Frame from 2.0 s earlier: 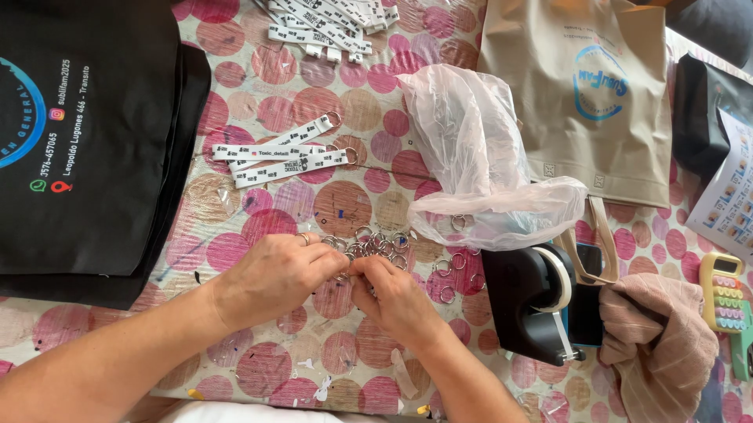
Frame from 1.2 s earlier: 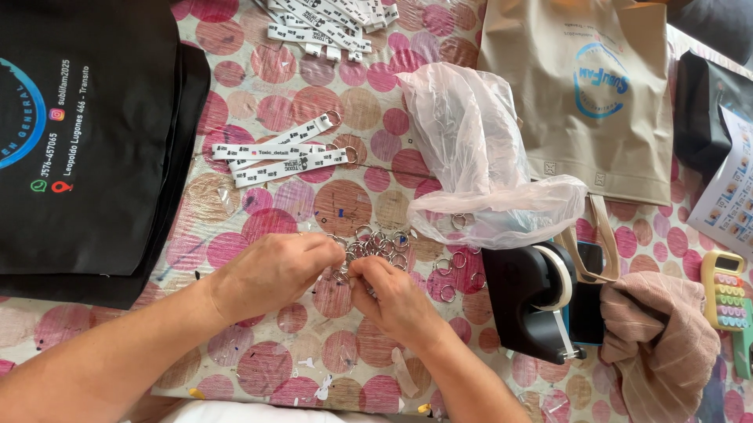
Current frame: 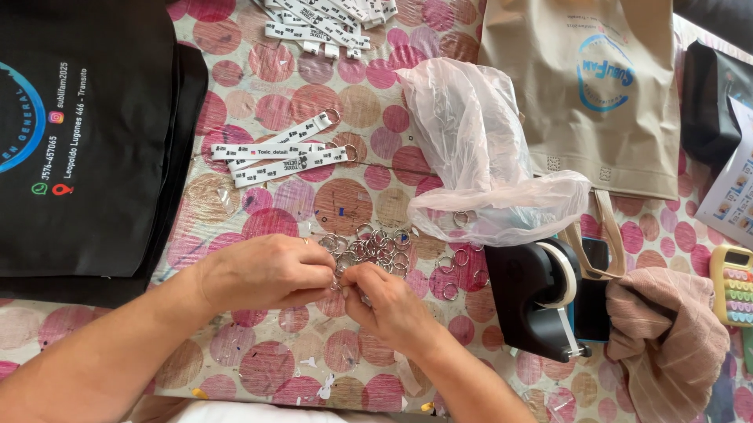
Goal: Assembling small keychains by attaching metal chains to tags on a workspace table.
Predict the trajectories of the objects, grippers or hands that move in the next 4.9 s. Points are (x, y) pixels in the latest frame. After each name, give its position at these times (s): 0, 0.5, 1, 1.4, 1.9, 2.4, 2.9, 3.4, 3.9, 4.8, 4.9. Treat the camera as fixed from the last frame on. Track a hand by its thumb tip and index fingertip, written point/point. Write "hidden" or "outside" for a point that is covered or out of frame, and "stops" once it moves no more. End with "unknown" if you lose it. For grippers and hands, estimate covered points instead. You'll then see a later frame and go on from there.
white printed fabric tag: hidden hidden hidden (331, 261) (327, 261) (322, 281) (324, 279) (322, 279) (324, 281) stops
metal key ring with short chain: (351, 289) (352, 292) (354, 295) (358, 260) (376, 263) stops
left hand: (332, 289)/(314, 283) (331, 296)/(317, 289) (331, 302)/(323, 295) (346, 268)/(344, 262) (345, 253)/(358, 248) (347, 259)/(358, 251) stops
right hand: (349, 291)/(346, 283) (348, 295)/(346, 291) (345, 297)/(346, 295) (361, 269)/(361, 256) (366, 259)/(365, 254) (372, 255)/(367, 255) (368, 258)/(363, 259) stops

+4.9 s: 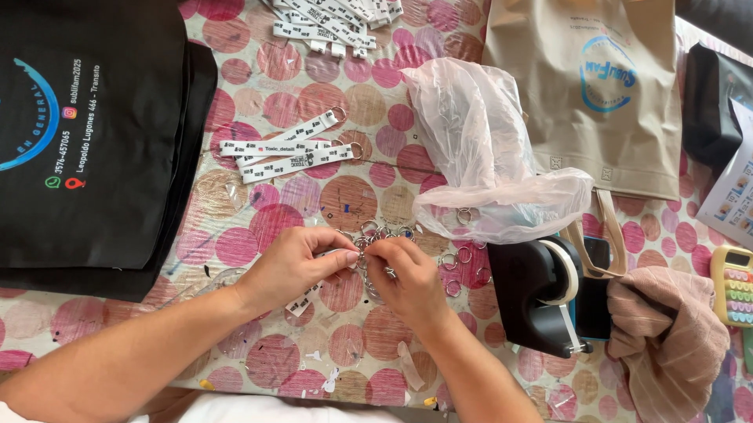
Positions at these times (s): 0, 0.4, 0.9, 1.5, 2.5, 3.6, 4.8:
white printed fabric tag: (322, 280) (321, 281) (319, 281) (318, 281) (328, 264) stops

